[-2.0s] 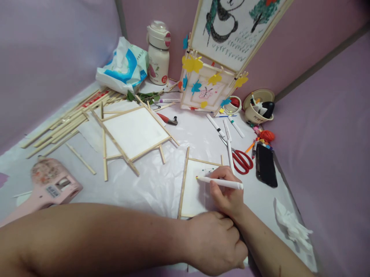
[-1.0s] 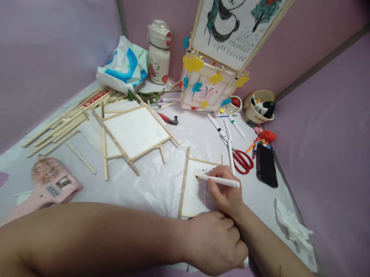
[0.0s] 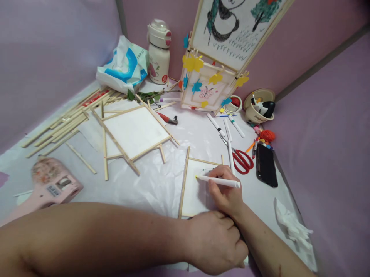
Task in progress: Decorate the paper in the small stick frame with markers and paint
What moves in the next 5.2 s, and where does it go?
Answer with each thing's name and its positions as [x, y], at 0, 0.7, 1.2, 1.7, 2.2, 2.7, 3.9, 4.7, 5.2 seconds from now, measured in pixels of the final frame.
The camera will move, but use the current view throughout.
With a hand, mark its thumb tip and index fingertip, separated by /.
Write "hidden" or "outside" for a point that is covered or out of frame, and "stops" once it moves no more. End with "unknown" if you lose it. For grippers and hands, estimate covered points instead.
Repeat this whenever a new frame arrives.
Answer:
white marker with yellow tip: [219, 181] [229, 171] [229, 175] [224, 182] [223, 182] [221, 182] [223, 180] [227, 168] [230, 169]
left hand: [247, 270]/[233, 247] [246, 272]/[233, 247] [244, 269]/[229, 246] [245, 267]/[228, 245] [240, 246]/[229, 247] [242, 252]/[230, 246] [240, 252]/[230, 247] [249, 267]/[232, 246] [247, 271]/[230, 246]
right hand: [212, 179]/[212, 181] [223, 171]/[221, 169] [221, 172]/[221, 171] [217, 178]/[221, 184] [214, 177]/[217, 181] [213, 178]/[215, 181] [215, 176]/[218, 180] [219, 167]/[219, 164] [222, 167]/[222, 171]

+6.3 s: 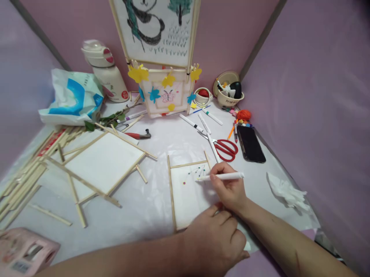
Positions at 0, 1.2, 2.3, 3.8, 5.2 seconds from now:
white marker cap: [247, 246] outside [242, 229] stops
left hand: [251, 260]/[234, 240] outside/[241, 269] [251, 242]/[240, 237] [251, 240]/[238, 240] [251, 240]/[237, 242]
right hand: [212, 174]/[212, 178] [221, 168]/[216, 174] [208, 176]/[209, 177] stops

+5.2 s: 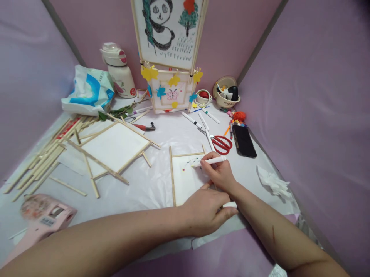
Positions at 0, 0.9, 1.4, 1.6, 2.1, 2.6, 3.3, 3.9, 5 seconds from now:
left hand: [237, 211]/[226, 214] [238, 212]/[226, 214] [237, 211]/[225, 214] [237, 211]/[225, 213] [237, 212]/[226, 214] [238, 211]/[226, 214] [242, 222]/[226, 214] stops

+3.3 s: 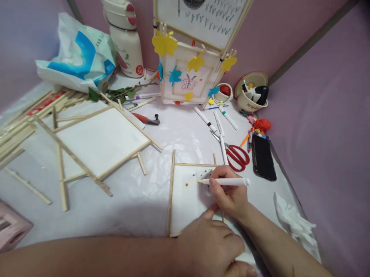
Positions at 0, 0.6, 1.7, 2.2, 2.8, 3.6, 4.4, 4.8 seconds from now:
white marker with yellow tip: [224, 182] [222, 183] [221, 183] [223, 182] [223, 181] [231, 181] [230, 172] [233, 169]
white marker cap: [245, 259] [246, 258] [246, 258] [246, 258] [246, 257] [246, 257] outside [232, 262]
left hand: outside/[233, 259] outside/[233, 260] outside/[233, 262] outside/[233, 261] outside/[232, 260] outside/[233, 262] outside [238, 276]/[222, 252]
right hand: [211, 179]/[213, 183] [210, 180]/[212, 184] [208, 180]/[210, 184] [210, 179]/[213, 184] [210, 179]/[213, 183] [217, 177]/[216, 176] [216, 169]/[214, 170] [221, 168]/[218, 168]

